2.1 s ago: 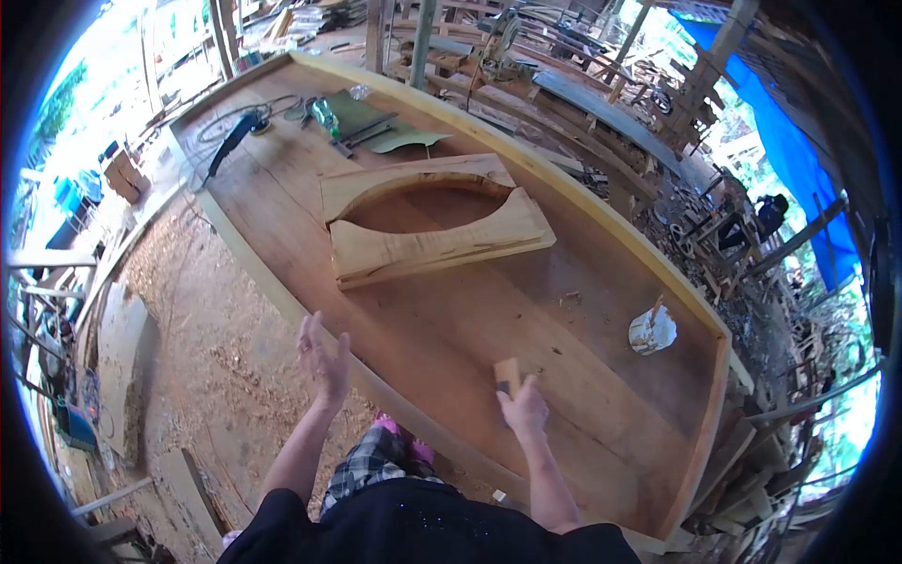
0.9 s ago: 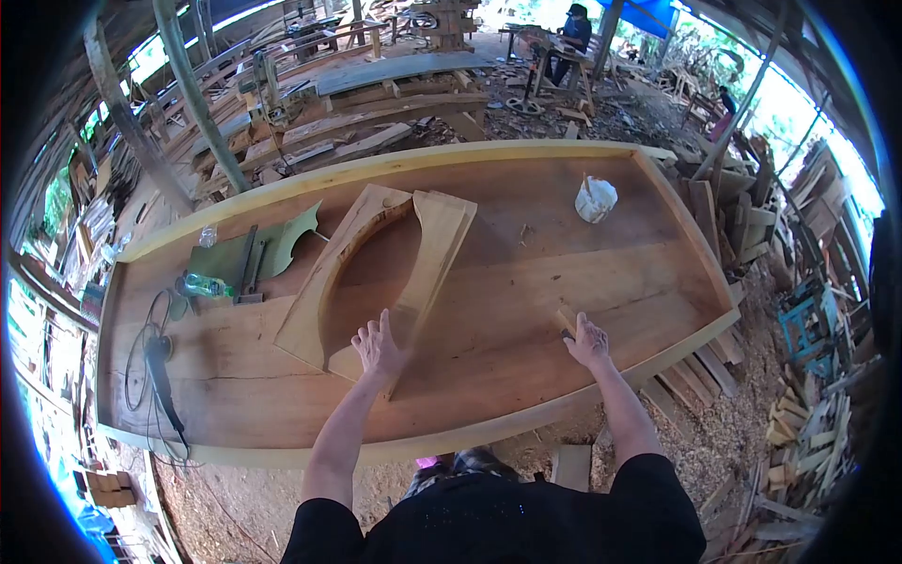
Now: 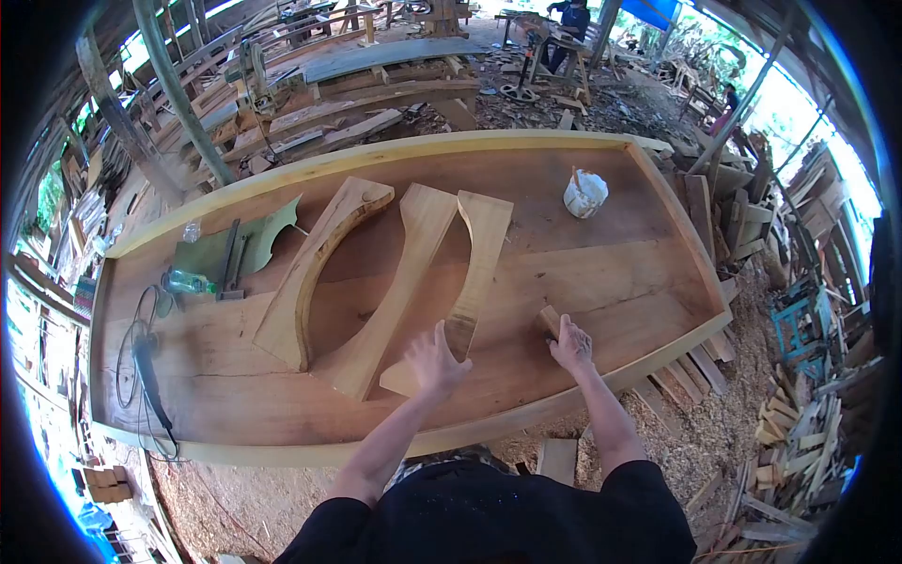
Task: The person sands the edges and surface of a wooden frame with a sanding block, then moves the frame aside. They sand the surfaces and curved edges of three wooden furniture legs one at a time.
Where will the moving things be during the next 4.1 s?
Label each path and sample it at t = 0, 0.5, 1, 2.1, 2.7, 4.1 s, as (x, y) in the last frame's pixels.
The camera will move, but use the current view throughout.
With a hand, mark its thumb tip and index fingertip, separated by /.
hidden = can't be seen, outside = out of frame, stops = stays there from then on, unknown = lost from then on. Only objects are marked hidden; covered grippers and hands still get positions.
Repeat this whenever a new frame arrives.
wooden sanding block with sandpaper: (554, 324) (555, 323) (479, 343) (478, 346) (478, 327) (491, 232)
left hand: (466, 363)/(438, 322) (490, 362)/(459, 326) (454, 362)/(448, 351) (454, 356)/(448, 348) stops
right hand: (552, 342)/(565, 324) (551, 339)/(569, 322) (474, 359)/(494, 348) (473, 359)/(494, 347) (474, 336)/(496, 327) (483, 233)/(501, 225)

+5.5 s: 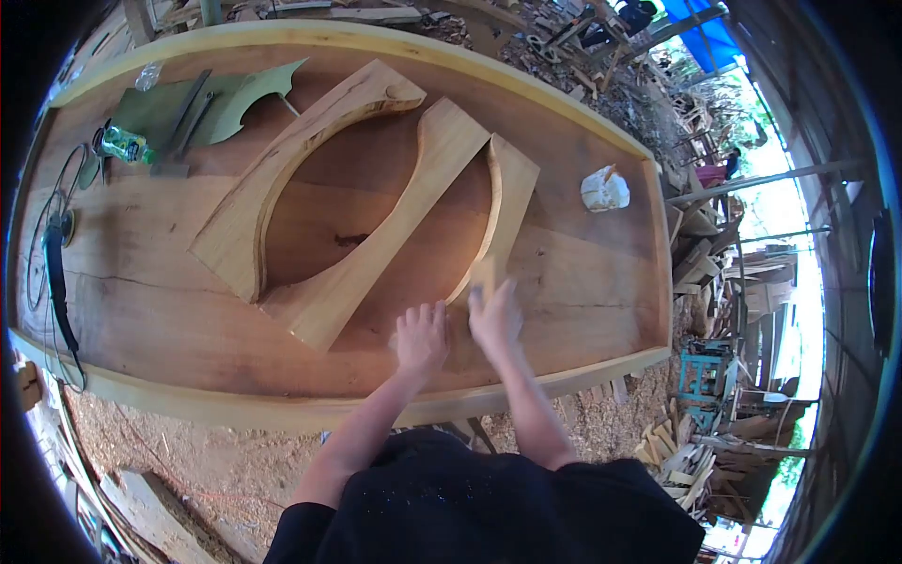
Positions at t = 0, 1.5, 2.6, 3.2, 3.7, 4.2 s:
wooden sanding block with sandpaper: (485, 285) (527, 212) (520, 242) (558, 298) (558, 302) (558, 306)
left hand: (447, 321)/(440, 305) (448, 318)/(442, 303) (449, 319)/(445, 302) (500, 288)/(505, 258) (491, 302)/(501, 272) (450, 383)/(448, 351)
right hand: (476, 288)/(507, 280) (523, 207)/(541, 208) (512, 249)/(531, 246) (555, 306)/(574, 299) (553, 315)/(571, 309) (547, 316)/(572, 306)

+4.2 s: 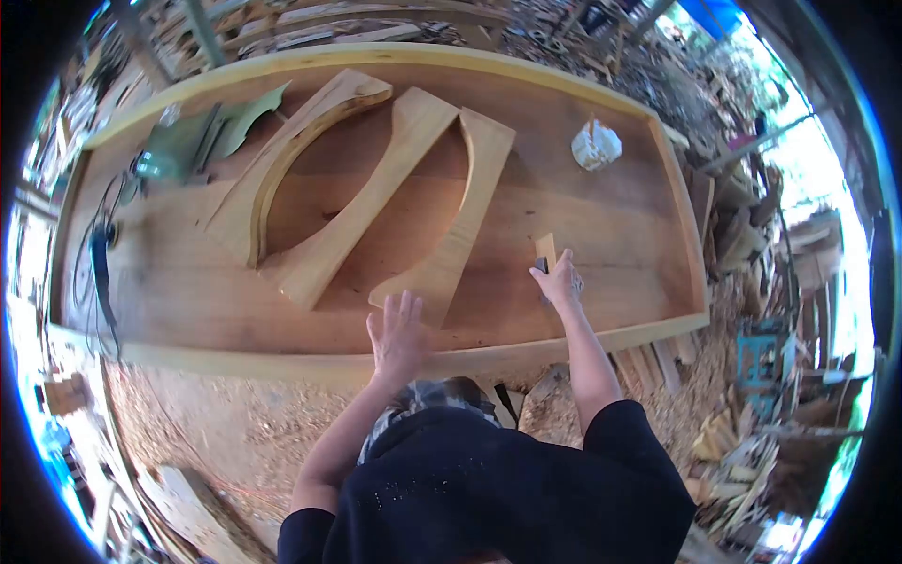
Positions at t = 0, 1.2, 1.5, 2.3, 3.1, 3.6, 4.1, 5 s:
wooden sanding block with sandpaper: (547, 258) (450, 237) (428, 223) (429, 285) (416, 258) (401, 288) stops
curved wooden furniture leg: (469, 219) (474, 200) (475, 197) (470, 220) (467, 216) (467, 222) (464, 230) (463, 229)
left hand: (426, 337)/(418, 301) (449, 315)/(385, 281) (444, 326)/(388, 283) (430, 330)/(386, 285) (399, 314)/(363, 287) (385, 308)/(363, 289) stops
right hand: (536, 270)/(563, 257) (450, 253)/(462, 222) (426, 239)/(440, 209) (424, 295)/(443, 263) (410, 271)/(430, 240) (400, 303)/(414, 276) stops

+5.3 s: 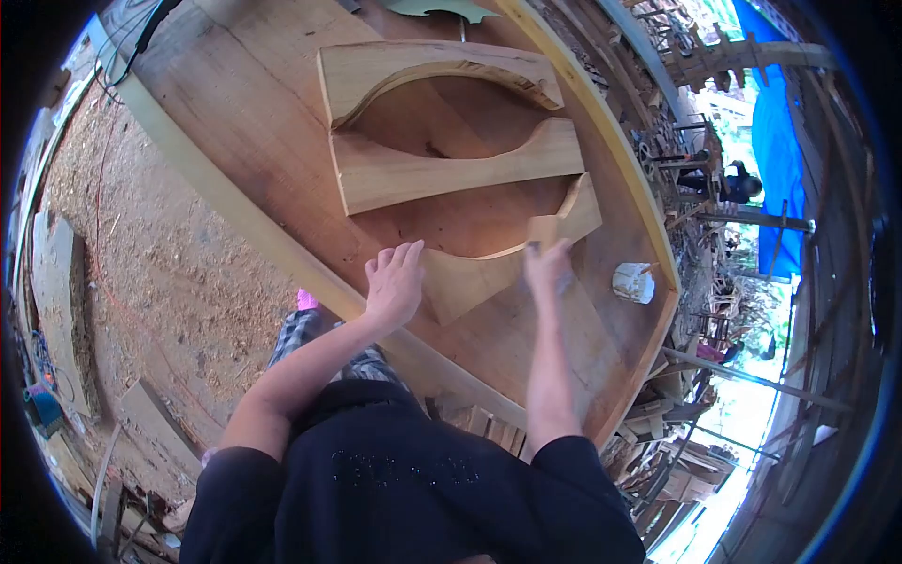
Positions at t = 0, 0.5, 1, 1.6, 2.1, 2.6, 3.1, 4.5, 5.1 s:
wooden sanding block with sandpaper: (541, 241) (533, 235) (594, 244) (553, 322) (551, 320) (547, 321) (546, 322) (572, 253) (518, 304)
curved wooden furniture leg: (512, 265) (518, 263) (542, 241) stops
left hand: (419, 275)/(419, 244) (423, 274)/(422, 243) (424, 277)/(424, 244) (490, 310)/(518, 283) (506, 257)/(531, 233) (495, 267)/(510, 228) (459, 278)/(473, 236) (479, 214)/(480, 206) (490, 249)/(492, 228)
right hand: (524, 249)/(553, 246) (520, 250)/(542, 243) (585, 251)/(605, 251) (540, 334)/(558, 333) (537, 333)/(555, 332) (536, 333)/(556, 332) (535, 333)/(556, 332) (559, 263)/(578, 264) (529, 299)/(518, 286)

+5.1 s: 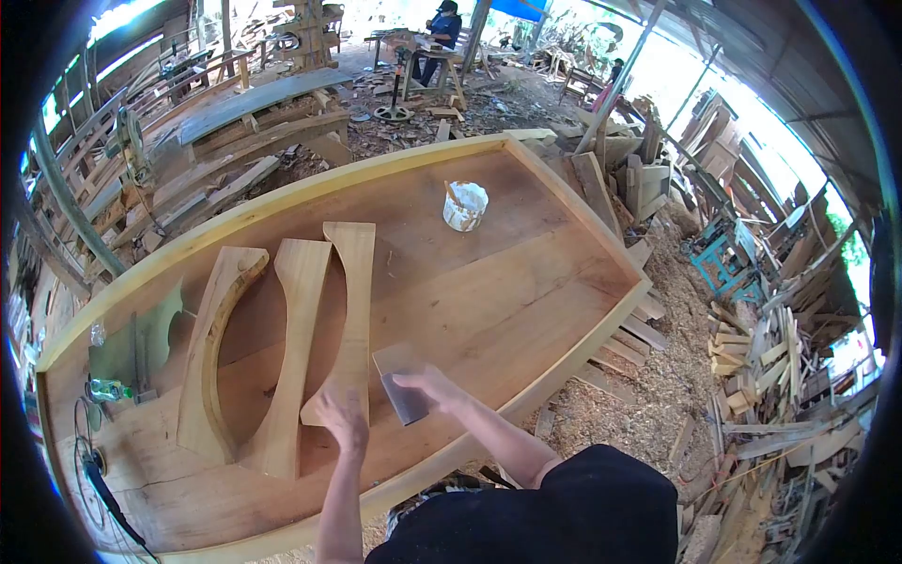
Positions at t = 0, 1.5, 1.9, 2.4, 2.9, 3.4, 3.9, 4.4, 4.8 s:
wooden sanding block with sandpaper: (403, 384) (409, 433) (390, 437) (401, 429) (401, 397) (350, 384) (363, 377) (357, 380) (353, 359)
left hand: (349, 391)/(333, 381) (413, 459)/(387, 428) (398, 459)/(362, 429) (385, 427)/(376, 404) (362, 403)/(342, 389) (325, 387)/(317, 378) stops
right hand: (396, 379)/(392, 372) (416, 422)/(396, 432) (401, 421)/(377, 435) (400, 424)/(393, 420) (389, 403)/(399, 384) (363, 398)/(362, 373) (371, 382)/(372, 355) (369, 385)/(369, 359) (364, 367)/(367, 347)

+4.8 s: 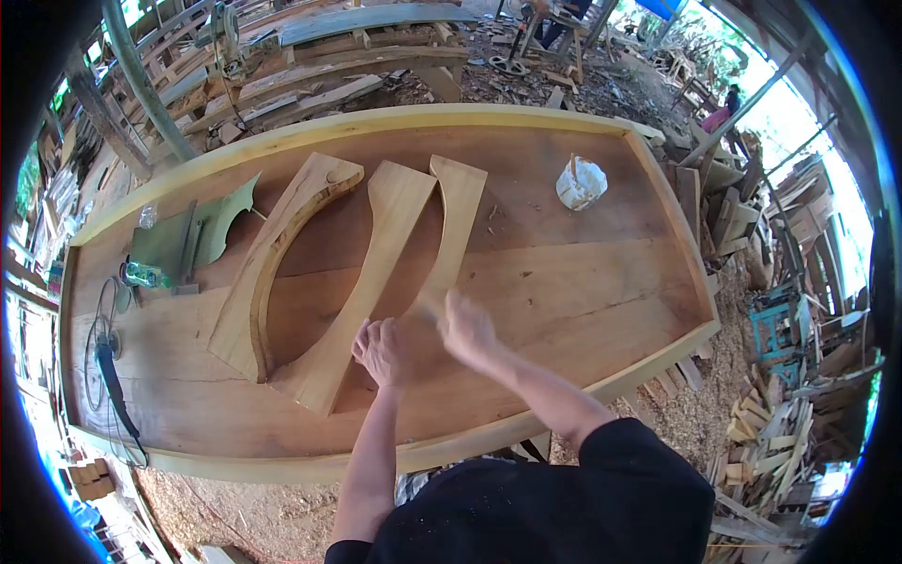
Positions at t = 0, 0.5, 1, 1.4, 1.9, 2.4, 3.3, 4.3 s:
wooden sanding block with sandpaper: (434, 310) (427, 317) (424, 333) (425, 293) (423, 299) (421, 292) (451, 214) (472, 198)
right hand: (443, 322)/(453, 303) (440, 331)/(443, 311) (442, 339)/(446, 318) (441, 309)/(442, 290) (444, 316)/(439, 291) (441, 305)/(437, 280) (463, 233)/(464, 221) (468, 211)/(470, 199)

